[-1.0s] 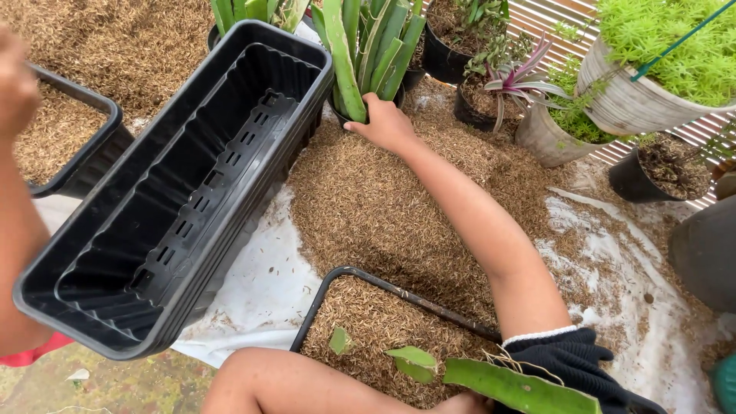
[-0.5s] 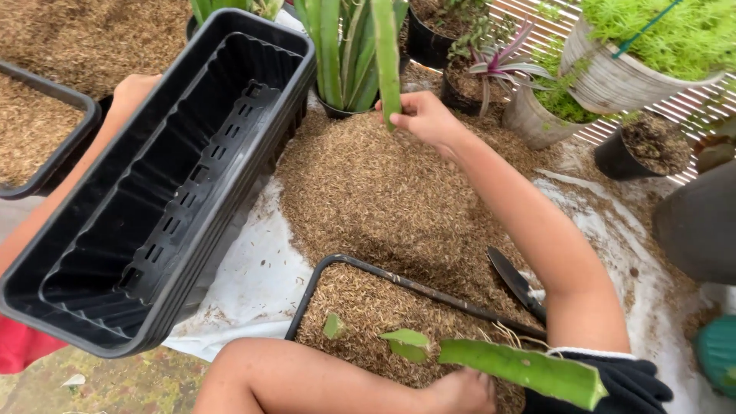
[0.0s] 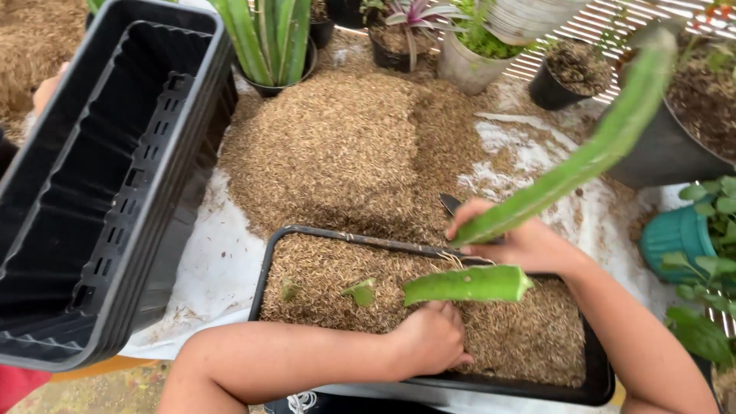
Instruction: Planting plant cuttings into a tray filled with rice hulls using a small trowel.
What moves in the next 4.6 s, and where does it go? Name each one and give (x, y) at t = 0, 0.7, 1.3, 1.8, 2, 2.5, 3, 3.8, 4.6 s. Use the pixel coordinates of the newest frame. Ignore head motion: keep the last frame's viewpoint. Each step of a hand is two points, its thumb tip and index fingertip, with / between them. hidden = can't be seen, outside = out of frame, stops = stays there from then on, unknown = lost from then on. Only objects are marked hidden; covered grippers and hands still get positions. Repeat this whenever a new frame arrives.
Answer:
long green cactus cutting with roots: (587, 160) (577, 289) (556, 292) (557, 315) (563, 313) (564, 323) (569, 332) (564, 326) (574, 342)
small black trowel: (458, 210) (458, 210) (458, 210) (458, 210) (481, 228) (489, 223) (532, 144) (495, 179) (541, 274)
left hand: (472, 363)/(443, 326) (474, 347)/(451, 327) (544, 355)/(526, 294) (507, 340)/(525, 323) (511, 334)/(530, 317) (521, 338)/(532, 323) (530, 344)/(534, 330) (526, 340)/(532, 322) (543, 357)/(540, 335)
right hand: (463, 256)/(449, 229) (471, 316)/(472, 319) (496, 329)/(478, 316) (514, 235)/(508, 223) (496, 244)/(503, 231) (507, 241)/(497, 230) (542, 161)/(562, 153) (500, 176)/(502, 191) (548, 293)/(570, 281)

